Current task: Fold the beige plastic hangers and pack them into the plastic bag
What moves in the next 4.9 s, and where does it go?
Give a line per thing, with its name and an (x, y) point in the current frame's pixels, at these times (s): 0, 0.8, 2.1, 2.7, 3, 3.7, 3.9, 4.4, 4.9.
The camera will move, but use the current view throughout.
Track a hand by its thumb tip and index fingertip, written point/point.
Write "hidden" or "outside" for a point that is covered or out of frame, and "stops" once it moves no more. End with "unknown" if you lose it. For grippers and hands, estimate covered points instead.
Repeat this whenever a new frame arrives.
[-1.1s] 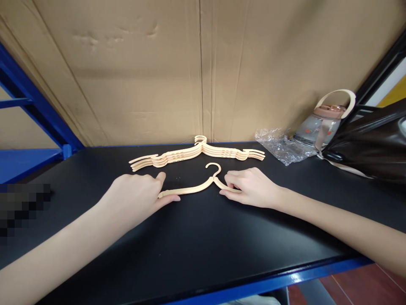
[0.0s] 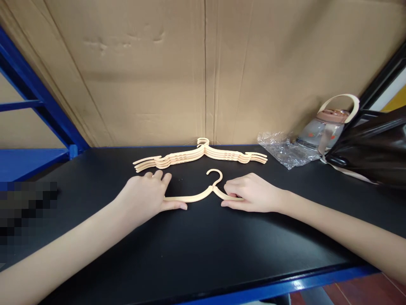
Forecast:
beige plastic folding hanger: (213, 188) (204, 185) (205, 190) (210, 198) (201, 201) (197, 199) (188, 197) (162, 189) (145, 189)
left hand: (186, 204)/(165, 181) (192, 200)/(200, 186) (174, 203)/(182, 206) (195, 203)/(207, 198) (194, 211)/(202, 179) (195, 208)/(203, 188) (185, 205)/(193, 186) (167, 197)/(178, 182) (161, 162)/(159, 150)
right hand: (223, 204)/(239, 201) (249, 182)/(265, 180) (249, 187)/(240, 193) (230, 193)/(210, 186) (221, 203)/(207, 189) (217, 215)/(206, 187) (218, 215)/(209, 186) (218, 215)/(208, 187) (240, 162)/(237, 150)

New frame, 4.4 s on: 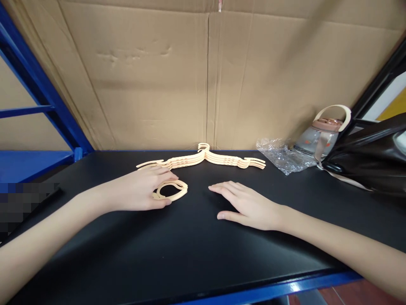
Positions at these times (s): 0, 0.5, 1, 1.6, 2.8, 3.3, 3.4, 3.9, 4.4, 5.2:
beige plastic folding hanger: (166, 191) (151, 191) stops
beige plastic folding hanger: hidden (204, 153) (204, 153) (206, 149) (239, 200) (241, 203) (237, 201) (219, 193) (219, 194) (226, 220)
left hand: (170, 199)/(180, 185) (165, 166)/(163, 154) (165, 166)/(164, 160) (167, 167)/(165, 163) (195, 243)/(193, 241) (188, 234)/(208, 247) (194, 220)/(216, 222) (201, 208)/(198, 209) (196, 210)/(197, 211) (189, 213)/(209, 218)
right hand: (219, 217)/(209, 191) (240, 167)/(237, 155) (246, 161)/(244, 158) (245, 161)/(247, 160) (256, 214)/(271, 213) (260, 219)/(273, 213) (255, 218)/(270, 212) (240, 192)/(263, 199) (246, 187)/(259, 193) (244, 200)/(249, 209)

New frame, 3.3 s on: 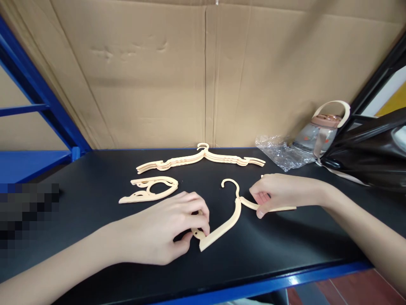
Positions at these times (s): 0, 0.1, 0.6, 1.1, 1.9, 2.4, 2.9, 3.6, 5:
beige plastic folding hanger: (239, 200) (235, 198) (218, 191) (217, 191) (225, 217) (220, 212) (214, 210) (186, 189) (154, 185)
left hand: (187, 231)/(207, 244) (193, 217)/(215, 219) (200, 206)/(197, 206) (195, 208)/(196, 209) (188, 211)/(208, 216) (194, 209)/(210, 211) (200, 220)/(210, 213) (179, 202)/(191, 171) (157, 198)/(171, 180)
right hand: (259, 215)/(271, 209) (253, 215)/(268, 209) (239, 189)/(262, 195) (244, 184)/(257, 190) (242, 197)/(248, 206) (231, 201)/(232, 202) (227, 226)/(214, 201) (228, 203)/(220, 192) (227, 207)/(221, 200)

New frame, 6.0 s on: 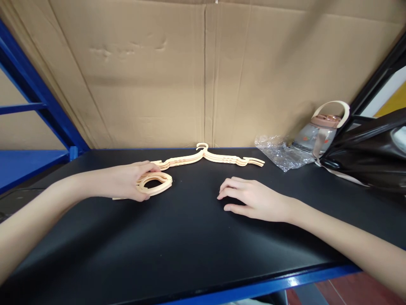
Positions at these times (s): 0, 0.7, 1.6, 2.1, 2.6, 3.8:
beige plastic folding hanger: (204, 152) (204, 152) (204, 151) (214, 165) (207, 195) (213, 204)
right hand: (226, 208)/(220, 202) (249, 159)/(247, 154) (255, 156)/(249, 153) (247, 175)/(249, 177) (247, 205)/(250, 203) (244, 205)/(256, 200)

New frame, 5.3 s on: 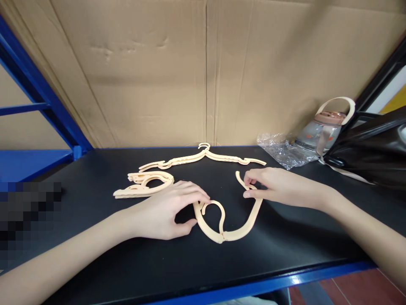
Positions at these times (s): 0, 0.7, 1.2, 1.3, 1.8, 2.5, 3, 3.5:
beige plastic folding hanger: (223, 236) (223, 225) (216, 214) (216, 214) (210, 222) (151, 176) (149, 179) hidden
left hand: (193, 219)/(213, 208) (196, 223)/(198, 215) (206, 231)/(208, 209) (207, 231)/(214, 202) (209, 251)/(218, 197) (157, 183)/(156, 171) (152, 187)/(154, 176) unknown
right hand: (245, 195)/(252, 193) (248, 229)/(227, 215) (232, 205)/(225, 203) (231, 206)/(224, 205) (229, 209)/(218, 206) (233, 194)/(228, 193) stops

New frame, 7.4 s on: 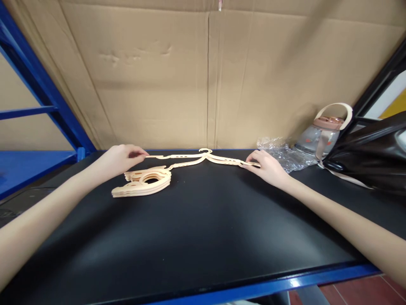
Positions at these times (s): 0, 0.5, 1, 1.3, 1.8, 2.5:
beige plastic folding hanger: (207, 155) (212, 168) (222, 192) (218, 200) (210, 189) (213, 199)
left hand: (145, 157)/(146, 158) (144, 184)/(146, 186) (170, 220)/(170, 220) (192, 220)/(200, 226) (198, 207)/(197, 201) (196, 213)/(199, 209)
right hand: (244, 165)/(248, 166) (240, 180)/(246, 185) (255, 200)/(259, 198) (253, 206)/(259, 201) (243, 206)/(258, 202) (250, 202)/(256, 197)

